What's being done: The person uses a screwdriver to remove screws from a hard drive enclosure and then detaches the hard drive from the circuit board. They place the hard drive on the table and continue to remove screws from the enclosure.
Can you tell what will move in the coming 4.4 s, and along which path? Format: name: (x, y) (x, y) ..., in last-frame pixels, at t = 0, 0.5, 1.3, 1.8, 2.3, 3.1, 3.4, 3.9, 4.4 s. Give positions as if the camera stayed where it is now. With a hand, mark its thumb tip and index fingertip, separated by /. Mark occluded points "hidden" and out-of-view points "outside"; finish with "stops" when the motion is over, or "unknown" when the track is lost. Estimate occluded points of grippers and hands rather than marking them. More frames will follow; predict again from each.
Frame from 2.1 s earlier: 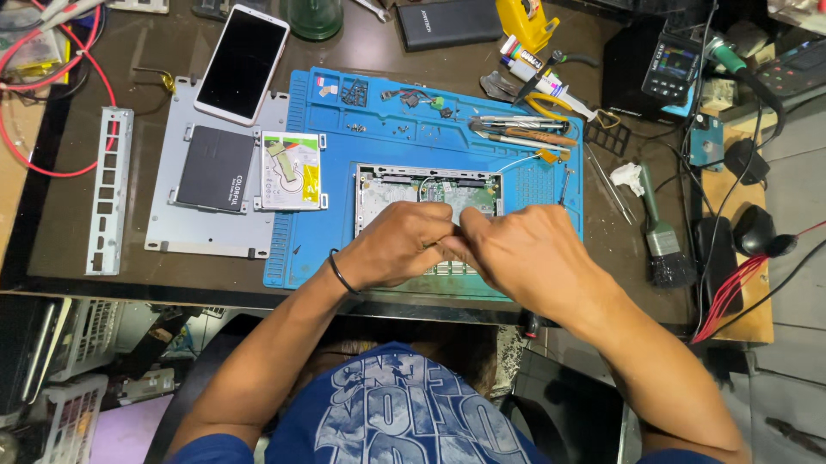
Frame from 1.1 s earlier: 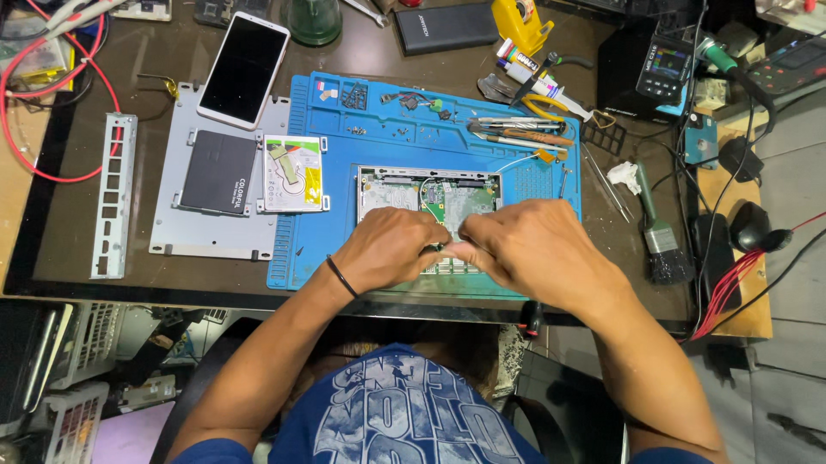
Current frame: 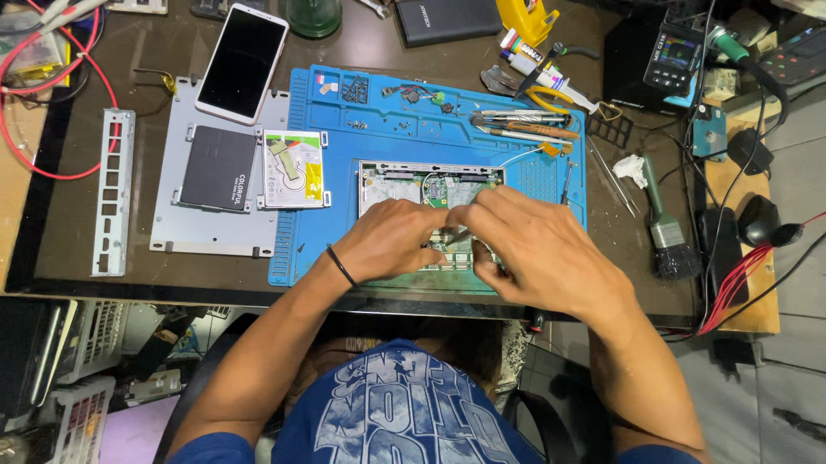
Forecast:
slim gray precision screwdriver: (465, 237) (461, 234) (465, 233) (458, 239) (427, 224) hidden hidden hidden (432, 233)
left hand: (440, 257)/(448, 236) (444, 248)/(443, 244) (391, 216)/(397, 238) (381, 200)/(401, 187) (404, 218)/(417, 215) (409, 230)/(423, 226) (415, 252)/(415, 247) (417, 253)/(412, 247) (420, 251)/(428, 243)
right hand: (471, 248)/(458, 229) (469, 234)/(465, 232) (473, 214)/(451, 202) (451, 240)/(491, 246) (452, 262)/(450, 255) (447, 244)/(446, 243) (447, 252)/(442, 252) (450, 243)/(440, 234) (440, 235)/(444, 232)

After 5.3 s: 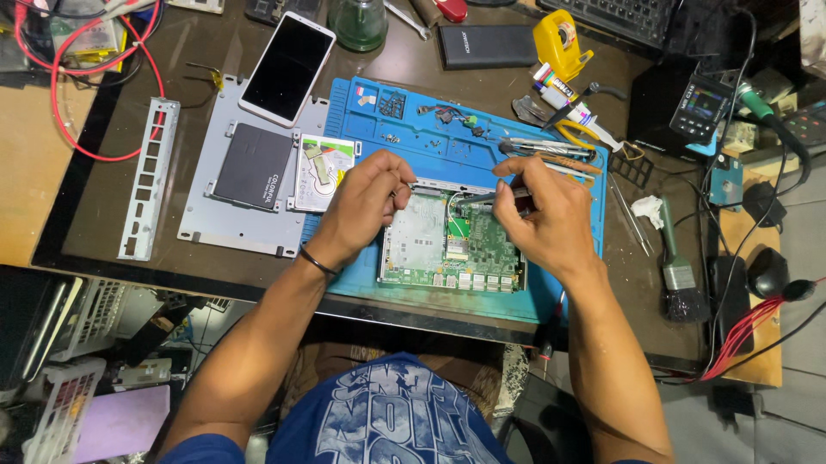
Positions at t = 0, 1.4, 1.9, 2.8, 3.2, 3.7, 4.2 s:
slim gray precision screwdriver: (501, 196) (502, 188) (496, 191) (458, 192) (467, 188) (464, 188) (482, 185)
left hand: (392, 182)/(412, 181) (407, 137)/(412, 149) (408, 145)/(411, 150) (458, 207)/(461, 198) (476, 217)/(462, 193) (465, 212)/(454, 191) (448, 204)/(454, 202)
right hand: (503, 182)/(497, 175) (499, 174)/(491, 162) (491, 178)/(486, 170) (472, 196)/(467, 181) (467, 173)/(489, 171) (462, 176)/(482, 166) (471, 198)/(483, 183)

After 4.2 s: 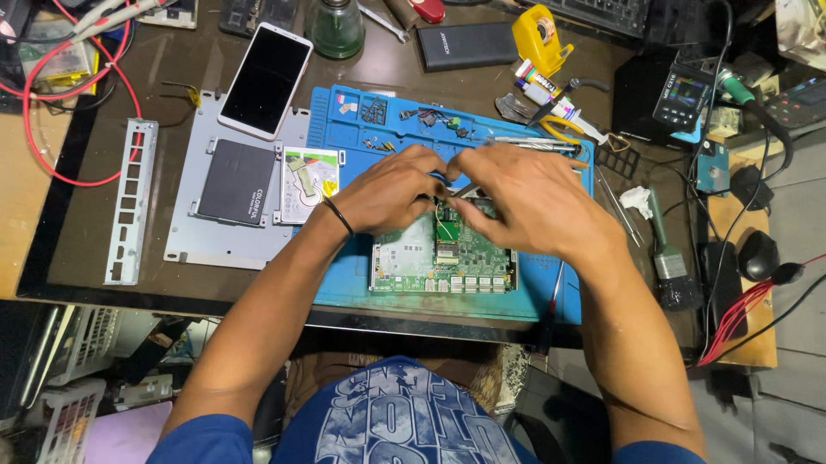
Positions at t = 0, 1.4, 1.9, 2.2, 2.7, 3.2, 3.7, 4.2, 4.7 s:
slim gray precision screwdriver: (466, 191) (527, 188) (529, 189) (569, 201) (561, 195) (549, 191) (538, 190) (544, 189) (550, 191)
small brass standoff screw: hidden (463, 195) (434, 149) hidden hidden hidden hidden hidden hidden
left hand: (435, 208)/(441, 206) (456, 195)/(458, 204) (435, 147)/(432, 151) (392, 147)/(397, 144) (396, 146)/(403, 145) (439, 167)/(443, 164) (480, 201)/(488, 189) (495, 210)/(507, 187) (485, 198)/(489, 184)
right hand: (455, 204)/(467, 189) (541, 183)/(538, 176) (540, 189)/(535, 186) (573, 196)/(577, 195) (568, 182)/(572, 188) (549, 179)/(585, 192) (539, 179)/(547, 179) (541, 195)/(558, 184) (551, 199)/(559, 180)

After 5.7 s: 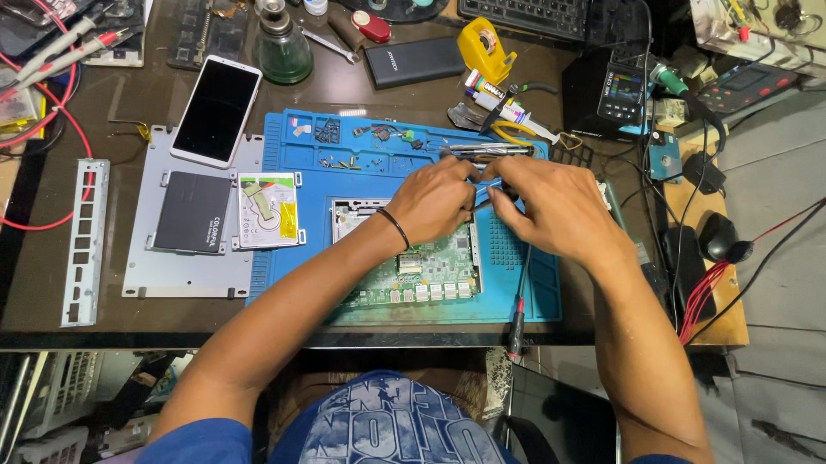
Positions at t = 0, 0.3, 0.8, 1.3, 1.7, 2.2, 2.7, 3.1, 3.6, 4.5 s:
slim gray precision screwdriver: (490, 201) (524, 204) (518, 263) (510, 267) (512, 271) (492, 267) (492, 271) (495, 273) (495, 275) (500, 280)
small brass standoff screw: hidden hidden (359, 169) (339, 164) hidden hidden hidden hidden hidden hidden
left hand: (464, 215)/(464, 210) (462, 217)/(464, 213) (350, 170)/(350, 160) (328, 166)/(327, 159) (349, 163)/(349, 160) (350, 167)/(351, 164) (353, 166)/(353, 157) (353, 154)/(351, 157) (376, 168)/(367, 176) (375, 179)/(376, 175)
right hand: (491, 193)/(497, 184) (527, 185)/(521, 169) (521, 243)/(510, 236) (513, 249)/(504, 242) (507, 268)/(542, 274) (490, 270)/(511, 275) (513, 286)/(497, 275) (491, 293)/(497, 269) (499, 279)/(496, 261) (501, 267)/(505, 260)

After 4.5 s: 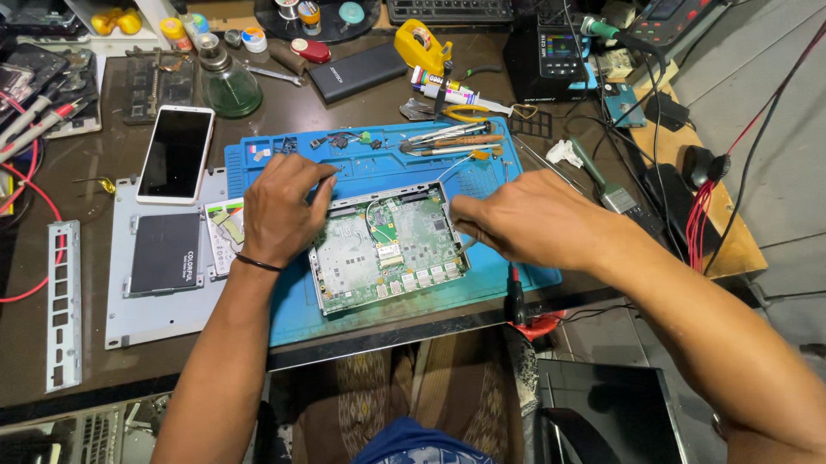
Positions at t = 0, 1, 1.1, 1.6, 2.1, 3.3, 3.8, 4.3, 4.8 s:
slim gray precision screwdriver: (472, 241) (482, 225) (485, 218) (527, 224) (508, 182) (310, 185) (288, 192) (293, 194) (297, 196)
left hand: (332, 179)/(333, 174) (397, 227)/(393, 220) (403, 230)/(400, 226) (455, 257)/(448, 257) (285, 164)/(277, 163) (296, 195)/(303, 192) (270, 173)/(277, 168) (278, 181)/(281, 182) (281, 194)/(294, 188)
right hand: (469, 227)/(473, 221) (475, 217)/(483, 211) (479, 213)/(483, 203) (527, 218)/(525, 207) (503, 176)/(509, 171) (288, 192)/(303, 182) (278, 203)/(308, 191) (274, 201)/(280, 189) (290, 212)/(280, 183)

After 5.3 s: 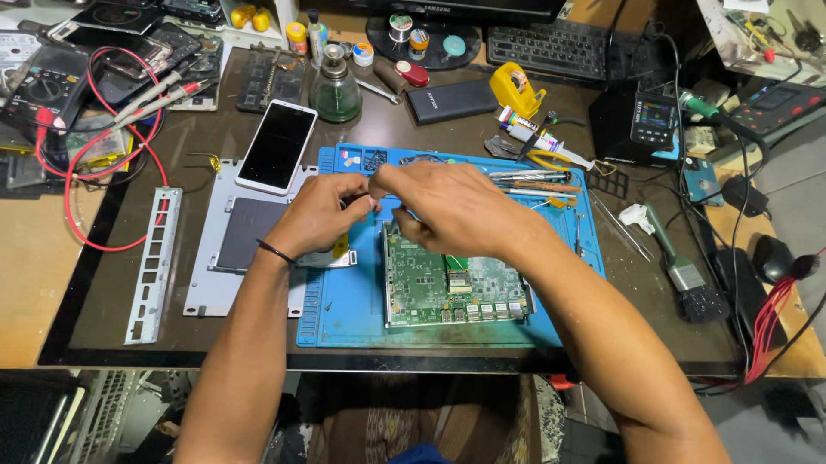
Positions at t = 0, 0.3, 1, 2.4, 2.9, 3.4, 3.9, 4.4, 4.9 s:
slim gray precision screwdriver: (401, 210) (399, 210) (405, 207) (430, 273) (418, 286) (399, 298) hidden hidden hidden
left hand: (372, 198)/(381, 198) (378, 208)/(387, 205) (376, 228)/(392, 218) (384, 189)/(386, 189) (390, 194)/(386, 190) (389, 193)/(385, 189) (389, 198)/(384, 193) (387, 203)/(386, 199) (388, 205)/(388, 199)
right hand: (403, 211)/(385, 190) (402, 214)/(389, 198) (403, 207)/(415, 191) (430, 257)/(422, 244) (417, 282)/(402, 260) (408, 280)/(426, 274) (386, 313)/(394, 287) (393, 287)/(384, 282) (394, 287)/(396, 276)

